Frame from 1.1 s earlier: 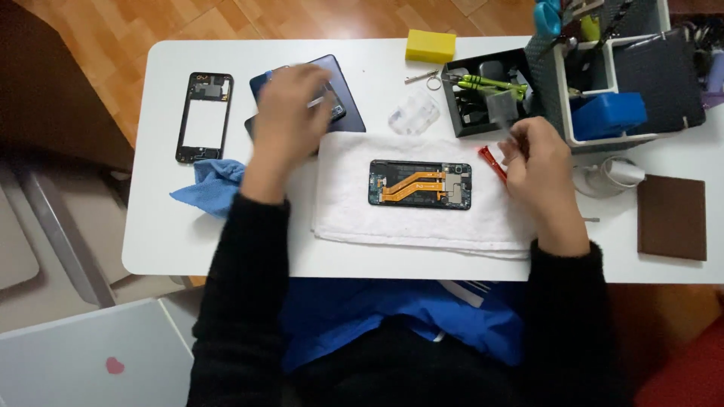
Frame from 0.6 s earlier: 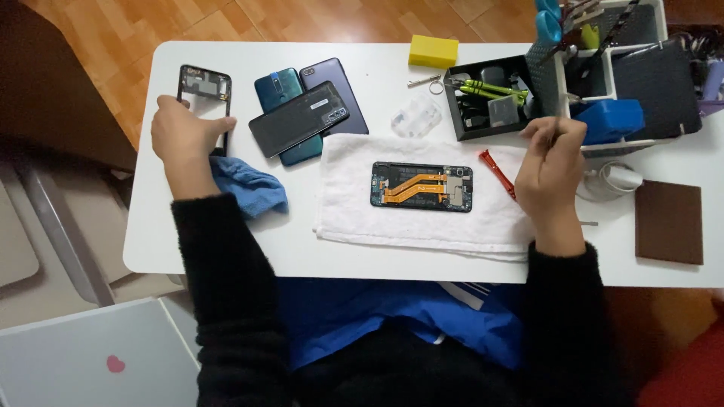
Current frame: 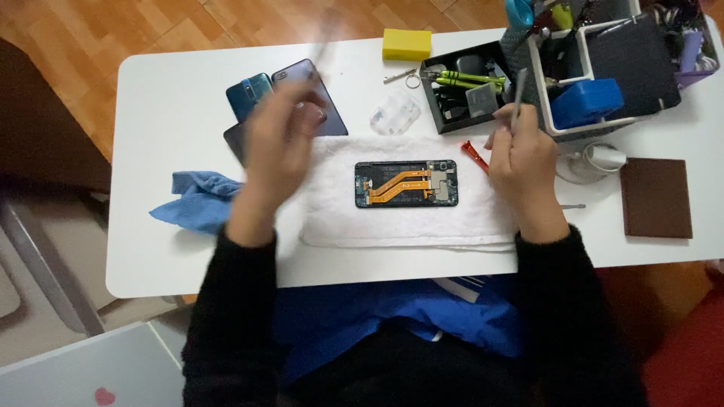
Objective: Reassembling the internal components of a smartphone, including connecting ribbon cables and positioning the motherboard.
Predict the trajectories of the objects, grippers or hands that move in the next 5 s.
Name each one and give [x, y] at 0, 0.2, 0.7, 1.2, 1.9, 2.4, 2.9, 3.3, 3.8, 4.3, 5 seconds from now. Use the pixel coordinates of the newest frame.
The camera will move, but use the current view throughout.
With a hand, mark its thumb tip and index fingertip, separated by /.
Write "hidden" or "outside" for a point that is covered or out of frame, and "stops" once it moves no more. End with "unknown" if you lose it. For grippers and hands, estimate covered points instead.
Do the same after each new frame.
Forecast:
black phone midframe: [310, 77] [409, 163] [408, 183] [410, 182] [415, 179] [417, 182] [422, 179] [419, 181] [433, 182] [421, 180] [418, 180]
metal tweezers: [518, 99] [543, 102] [538, 114] [516, 117] [494, 123] [494, 123] [555, 112] [527, 142] [444, 160] [498, 130] [467, 144]
left hand: [315, 108]/[320, 86] [403, 180]/[421, 165] [409, 206]/[420, 202] [417, 206]/[423, 203] [438, 204]/[445, 162] [456, 200]/[458, 157] [458, 191]/[460, 148] [465, 195]/[470, 168] [444, 171]/[444, 160] [396, 204]/[395, 154] [378, 210]/[378, 167]
right hand: [504, 127]/[499, 115] [520, 120]/[514, 105] [528, 114]/[518, 96] [504, 119]/[495, 103] [490, 126]/[477, 109] [492, 125]/[476, 113] [540, 112]/[505, 136] [547, 140]/[505, 156] [451, 165]/[449, 162] [498, 142]/[511, 137] [482, 158]/[467, 137]

